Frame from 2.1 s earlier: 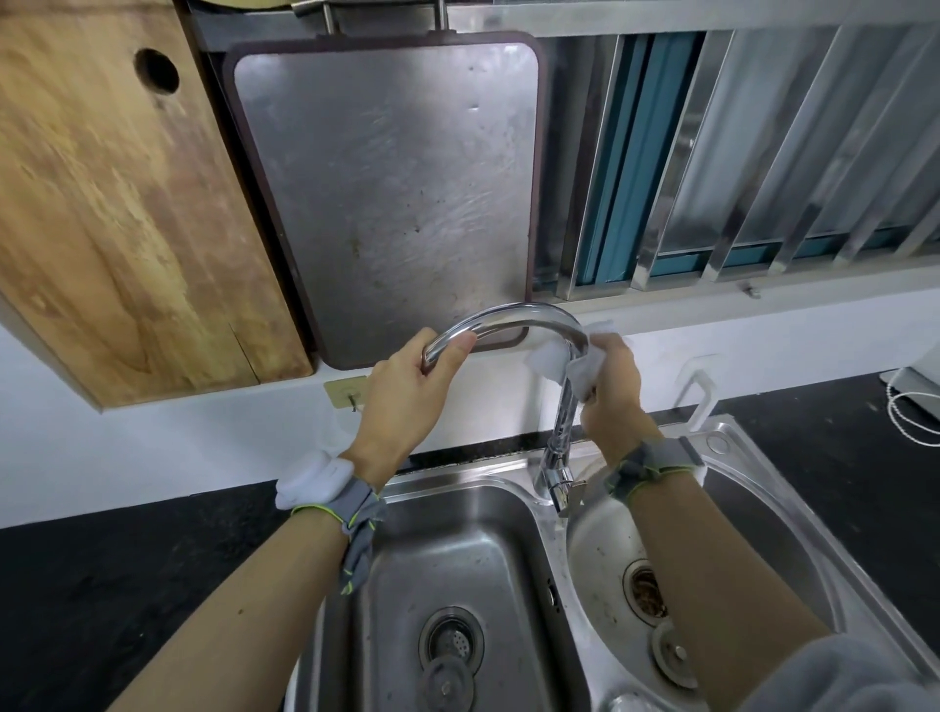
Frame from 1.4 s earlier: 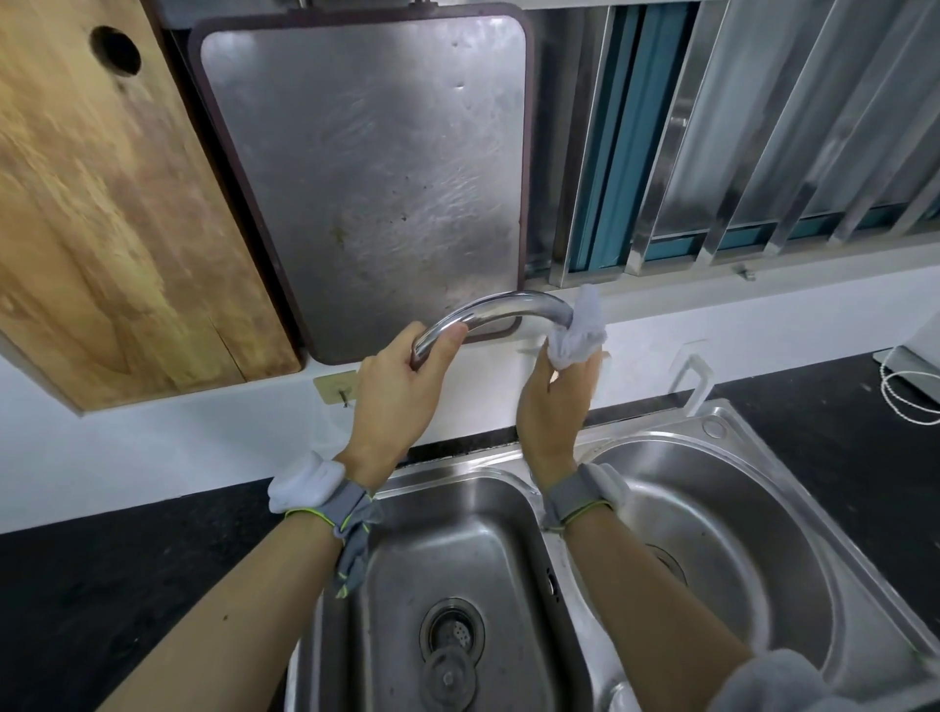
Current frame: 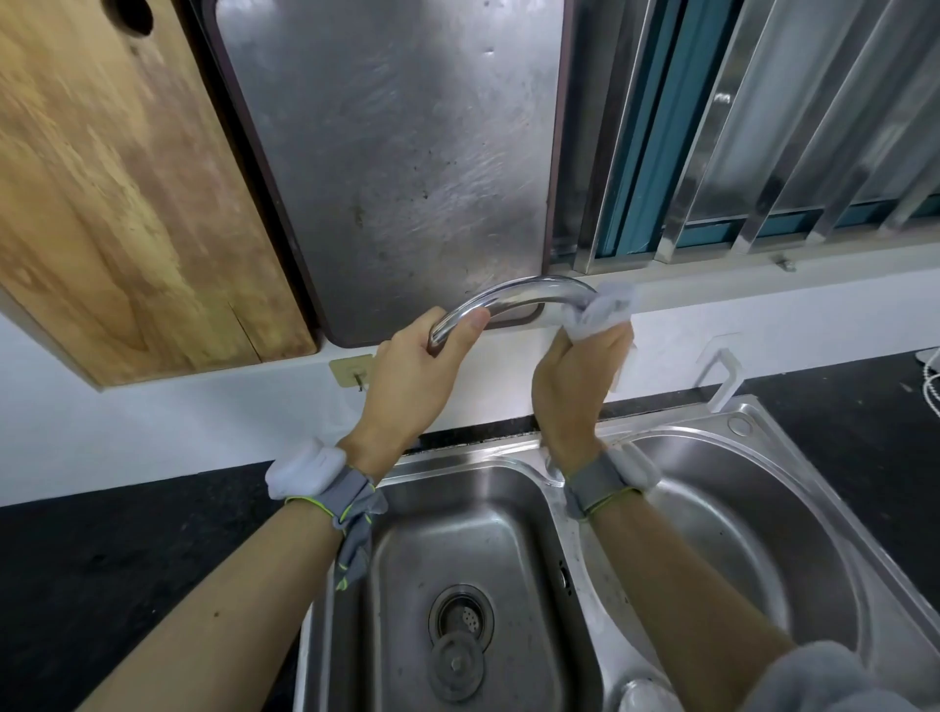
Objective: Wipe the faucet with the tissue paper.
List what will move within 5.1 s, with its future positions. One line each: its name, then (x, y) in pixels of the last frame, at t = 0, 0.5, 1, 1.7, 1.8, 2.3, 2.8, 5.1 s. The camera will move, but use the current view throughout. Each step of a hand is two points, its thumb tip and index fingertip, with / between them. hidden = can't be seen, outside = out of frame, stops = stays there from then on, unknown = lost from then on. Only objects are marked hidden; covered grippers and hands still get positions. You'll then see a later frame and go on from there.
white tissue paper: (602, 311) (600, 298) (587, 351) (582, 415) (580, 417) (574, 402) (599, 353) hidden
right hand: (567, 322)/(608, 307) (571, 319)/(594, 309) (564, 366)/(578, 388) (568, 437)/(562, 413) (569, 421)/(569, 404) (561, 404)/(575, 403) (575, 356)/(590, 359) unknown

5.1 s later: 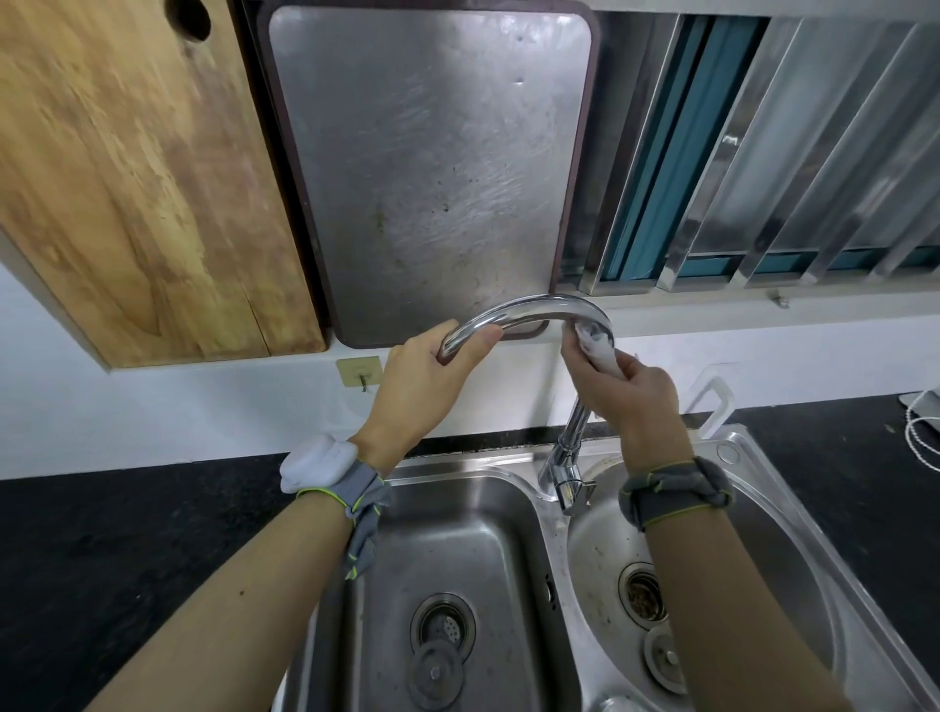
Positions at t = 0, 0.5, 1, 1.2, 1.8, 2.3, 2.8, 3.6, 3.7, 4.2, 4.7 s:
white tissue paper: hidden (593, 353) (544, 310) (551, 308) (527, 306) (565, 310) (582, 366) (474, 310) (481, 306) (575, 278) (608, 333)
left hand: (489, 328)/(461, 363) (493, 332)/(465, 367) (494, 327)/(470, 363) (493, 329)/(469, 364) (490, 331)/(472, 368) (479, 335)/(463, 376) (478, 333)/(460, 368) (437, 318)/(459, 383) (432, 320)/(460, 387) (432, 331)/(460, 387) (436, 321)/(462, 386)

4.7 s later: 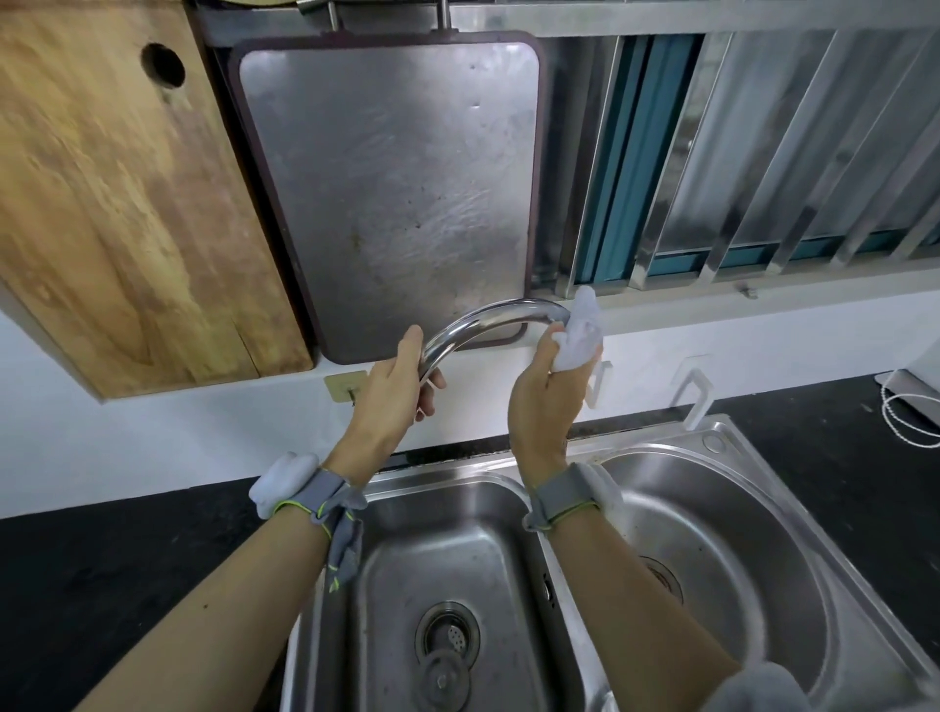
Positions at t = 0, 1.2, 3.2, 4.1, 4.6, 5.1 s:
white tissue paper: (579, 332) (379, 404) (405, 393) (395, 404) (433, 436) (498, 445)
left hand: (414, 331)/(445, 391) (296, 386)/(364, 399) (311, 391)/(350, 409) (312, 402)/(356, 422) (335, 420)/(381, 440) (411, 474)/(423, 481)
right hand: (551, 331)/(582, 316) (370, 414)/(400, 402) (418, 356)/(400, 362) (410, 391)/(414, 405) (440, 419)/(436, 423) (516, 430)/(498, 418)

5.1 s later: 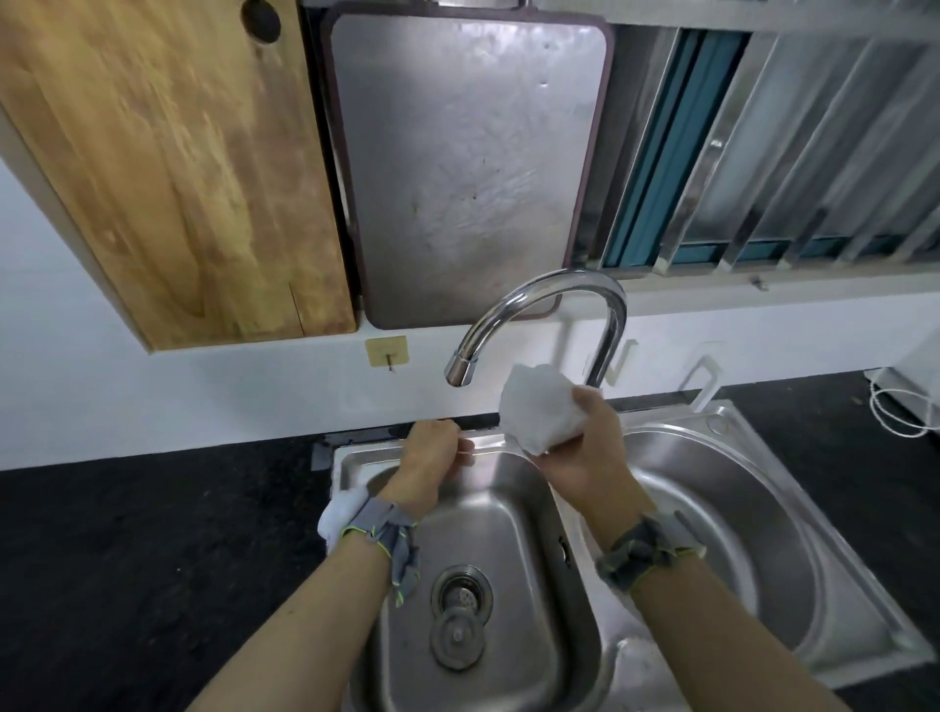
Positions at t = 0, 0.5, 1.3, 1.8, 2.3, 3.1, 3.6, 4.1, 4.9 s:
white tissue paper: (539, 407) (591, 399) (609, 407) (560, 413) (553, 424) (592, 406) (547, 426) (572, 427) (604, 420)
left hand: (453, 432)/(466, 438) (537, 430)/(543, 421) (604, 440)/(580, 439) (564, 458)/(555, 475) (565, 458)/(553, 477) (569, 454)/(557, 480) stops
right hand: (560, 391)/(538, 383) (605, 384)/(588, 389) (603, 397)/(588, 424) (560, 401)/(561, 404) (560, 412)/(552, 427) (589, 399)/(586, 418) (553, 414)/(542, 418) (577, 414)/(565, 430) (597, 414)/(584, 431)

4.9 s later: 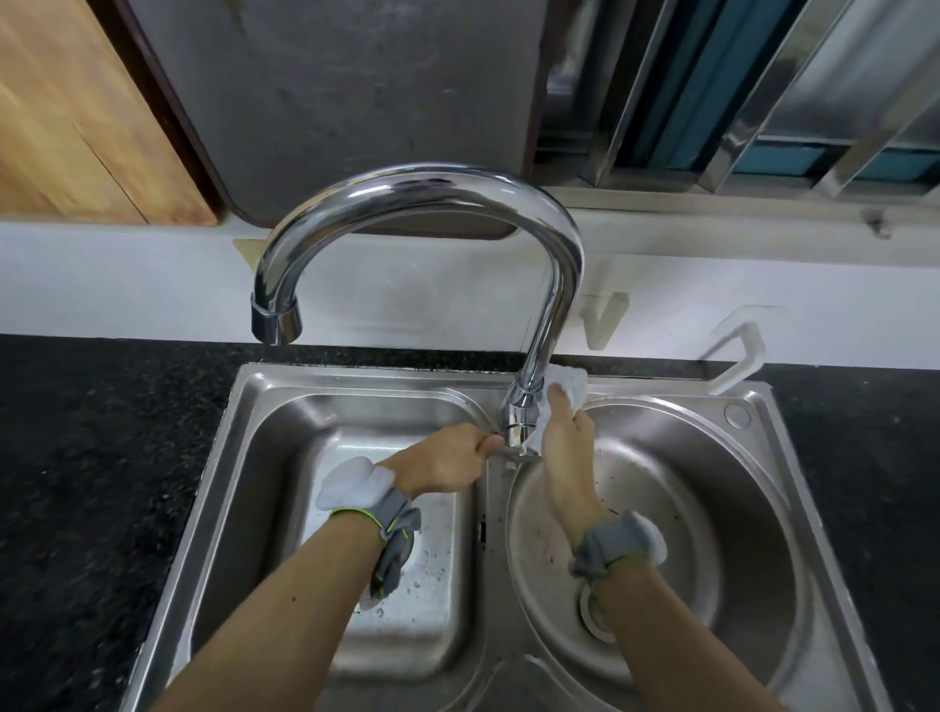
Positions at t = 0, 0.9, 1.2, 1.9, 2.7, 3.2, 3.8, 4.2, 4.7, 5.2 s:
white tissue paper: (558, 396) (554, 376) (562, 400) (541, 413) (512, 424) (480, 423) (517, 430) (531, 437) (551, 440) (527, 458)
left hand: (502, 434)/(489, 458) (496, 433)/(488, 453) (497, 435)/(475, 450) (493, 430)/(482, 452) (482, 443)/(482, 469) (480, 446)/(474, 477) (484, 446)/(471, 473) (491, 427)/(482, 463) (495, 423)/(484, 458) (508, 432)/(480, 452)
right hand: (549, 387)/(531, 404) (554, 362)/(539, 374) (564, 391)/(545, 417) (533, 412)/(535, 427) (490, 458)/(493, 417) (497, 451)/(497, 449) (535, 476)/(508, 431) (542, 489)/(534, 427) (549, 420)/(524, 454) (535, 434)/(533, 439)

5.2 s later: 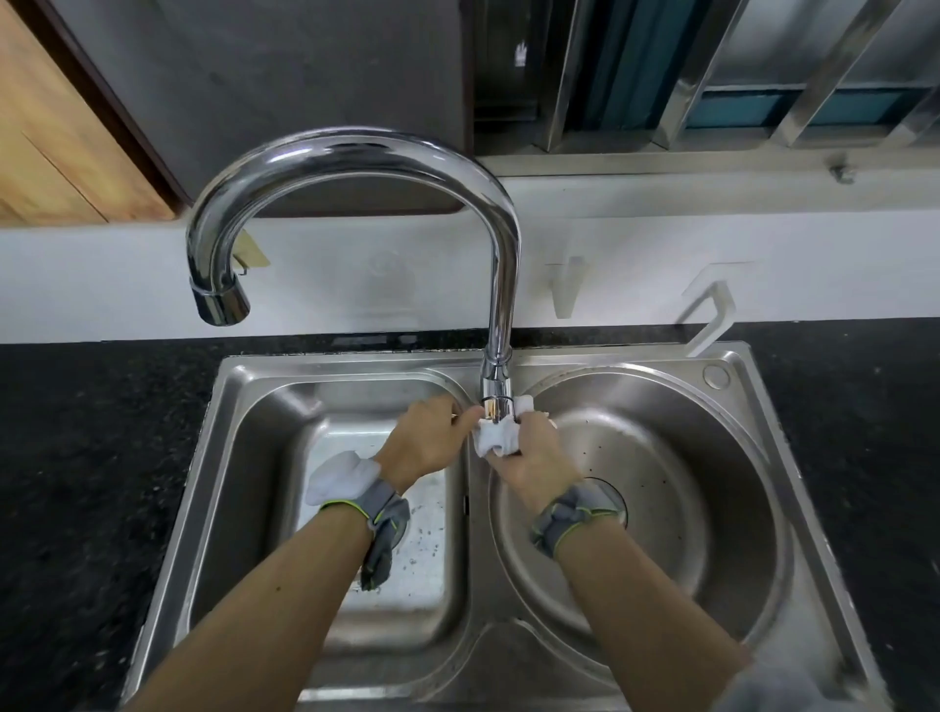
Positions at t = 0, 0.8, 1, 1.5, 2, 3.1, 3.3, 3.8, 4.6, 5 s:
white tissue paper: (502, 430) (503, 434) (505, 431) (490, 430) (462, 417) (409, 441) (403, 464) (416, 458) (522, 448) (531, 439)
left hand: (480, 406)/(455, 427) (484, 397)/(471, 423) (484, 400)/(469, 426) (466, 373)/(468, 413) (419, 358)/(432, 383) (382, 424)/(385, 412) (380, 452)/(392, 445) (363, 452)/(375, 438) (481, 458)/(467, 444) (460, 416)/(466, 410)
right hand: (511, 406)/(506, 411) (511, 425)/(515, 415) (514, 411)/(516, 404) (492, 431)/(508, 415) (471, 418)/(474, 398) (407, 451)/(409, 449) (403, 478)/(409, 461) (460, 479)/(436, 440) (525, 442)/(521, 430) (528, 423)/(537, 418)

